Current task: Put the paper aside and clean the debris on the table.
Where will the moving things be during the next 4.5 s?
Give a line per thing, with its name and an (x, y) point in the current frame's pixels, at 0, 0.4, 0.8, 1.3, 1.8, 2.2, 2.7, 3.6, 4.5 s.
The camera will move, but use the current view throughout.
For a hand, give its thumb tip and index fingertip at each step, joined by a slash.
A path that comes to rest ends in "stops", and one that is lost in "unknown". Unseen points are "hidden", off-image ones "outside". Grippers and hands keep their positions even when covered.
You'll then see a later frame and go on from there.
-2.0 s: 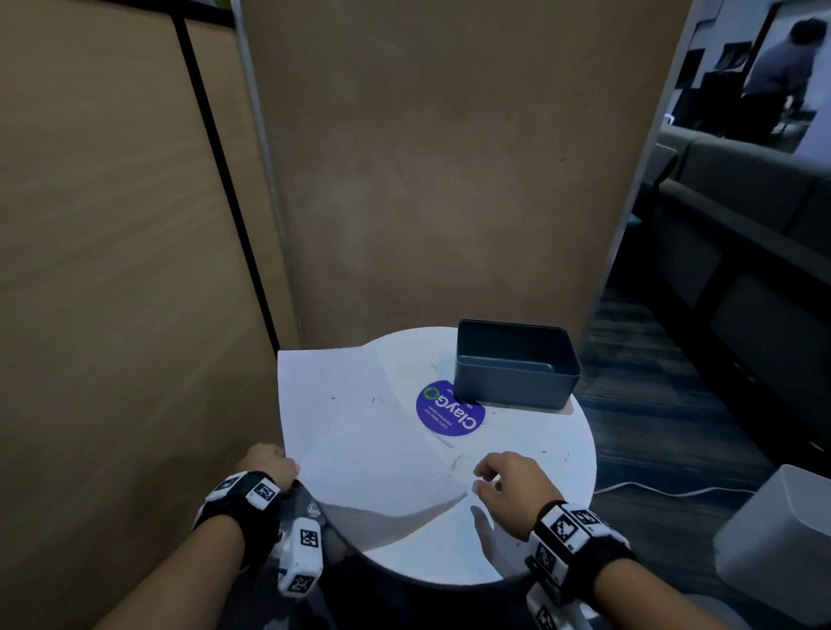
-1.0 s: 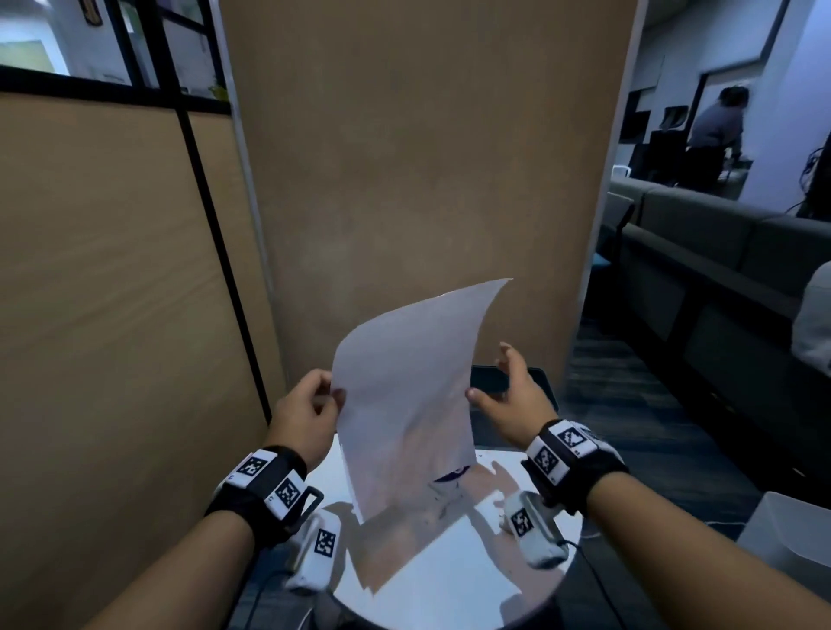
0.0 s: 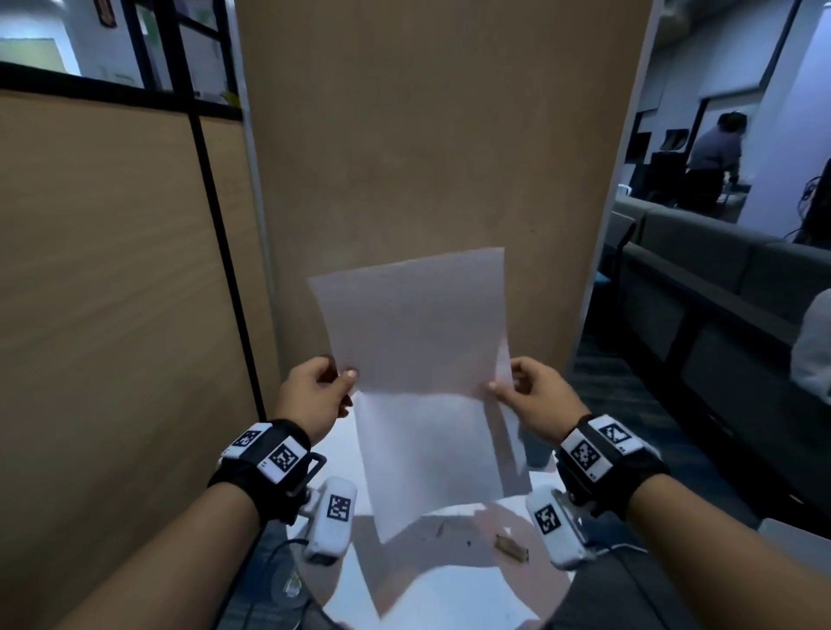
white sheet of paper: (426, 387) (409, 476) (364, 439) (352, 437) (366, 445) (360, 427) stops
small pale eraser: (512, 548) (511, 540) (510, 534) (510, 527) (553, 470) stops
left hand: (349, 373)/(340, 390) (336, 447)/(329, 458) (296, 481)/(309, 450) (290, 461)/(300, 442) (320, 470)/(317, 445) (338, 471)/(340, 455) (422, 543)/(419, 502) (497, 497)/(488, 461) (452, 535)/(463, 508)
right hand: (484, 382)/(491, 380) (485, 484)/(494, 487) (462, 466)/(459, 462) (513, 530)/(511, 522) (552, 477)/(550, 461) (501, 486)/(502, 470) (469, 550)/(476, 495) (504, 529)/(507, 493) (482, 530)/(476, 490)

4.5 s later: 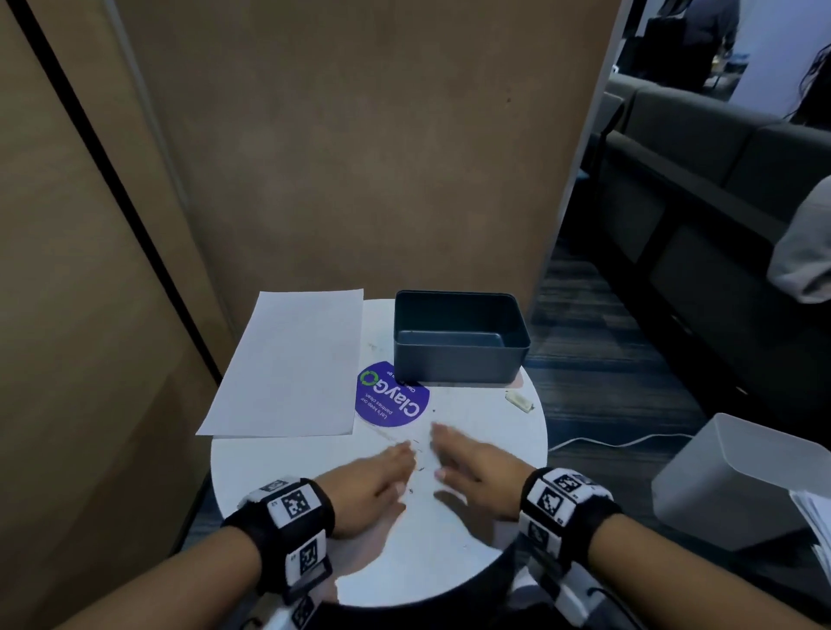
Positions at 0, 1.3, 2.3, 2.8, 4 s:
left hand: (403, 479)/(416, 445) (378, 499)/(371, 446) (339, 520)/(322, 466) (430, 549)/(408, 484) (407, 488)/(393, 444)
right hand: (437, 469)/(432, 425) (451, 501)/(475, 447) (385, 544)/(419, 482) (447, 500)/(459, 450) (463, 480)/(474, 435)

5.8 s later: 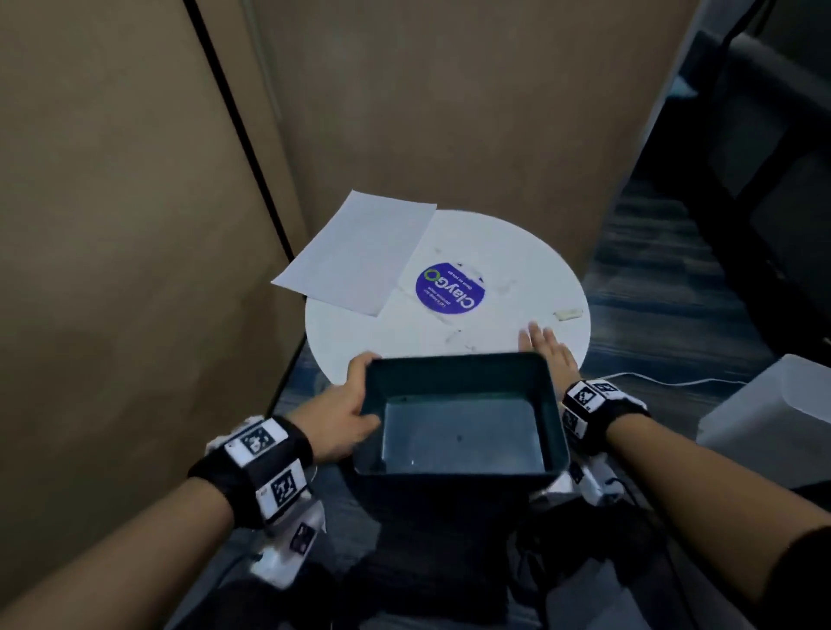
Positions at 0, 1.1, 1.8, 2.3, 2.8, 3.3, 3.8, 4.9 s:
dark blue plastic bin: (460, 421) (453, 468) (448, 462) (424, 477) (425, 469) (427, 463) (427, 468) (420, 465)
left hand: (374, 411)/(383, 355) (390, 440)/(384, 440) (380, 435)/(384, 425) (366, 450)/(378, 433) (364, 445)/(378, 409) (359, 436)/(378, 408) (361, 440)/(380, 412) (356, 435)/(375, 408)
right hand: (520, 355)/(531, 325) (480, 367)/(496, 328) (455, 406)/(467, 355) (441, 476)/(447, 395) (438, 431)/(452, 369) (444, 347)/(466, 308) (455, 339)/(473, 301) (428, 413)/(423, 391)

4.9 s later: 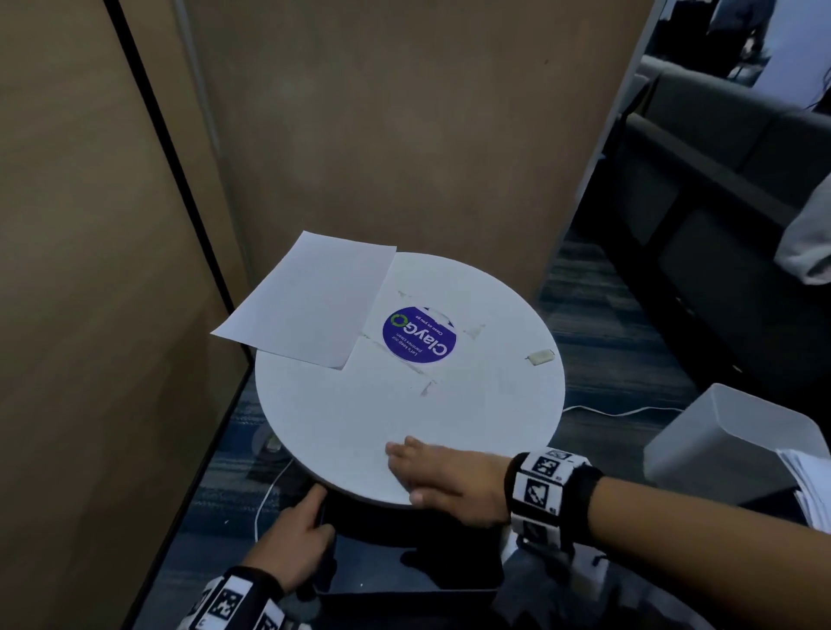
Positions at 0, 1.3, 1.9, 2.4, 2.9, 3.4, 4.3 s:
dark blue plastic bin: (409, 559) (405, 561) (404, 566) (397, 565) (386, 560) (373, 567) (425, 614)
left hand: (328, 529)/(350, 492) (318, 537)/(336, 479) (322, 537)/(333, 481) (308, 536)/(324, 475) (306, 525)/(327, 464) (305, 529)/(332, 466) (323, 577)/(358, 514)
right hand: (417, 494)/(406, 465) (434, 483)/(441, 415) (428, 438)/(444, 390) (401, 418)/(422, 375) (375, 498)/(372, 431) (379, 561)/(359, 488) (463, 550)/(443, 530)

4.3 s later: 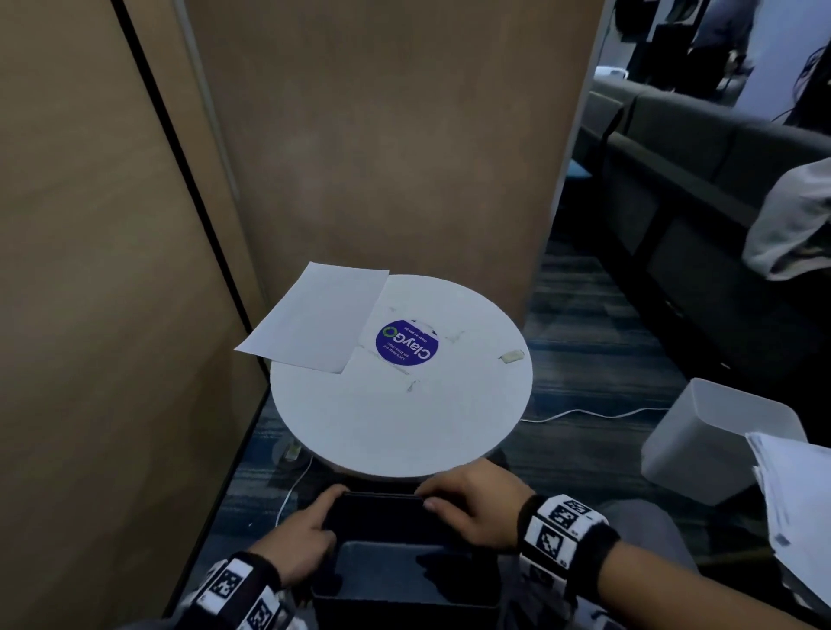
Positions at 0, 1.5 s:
dark blue plastic bin: (406, 559) (437, 284)
left hand: (325, 533)/(354, 485) (317, 354)/(304, 357)
right hand: (428, 497)/(416, 488) (450, 328)/(447, 306)

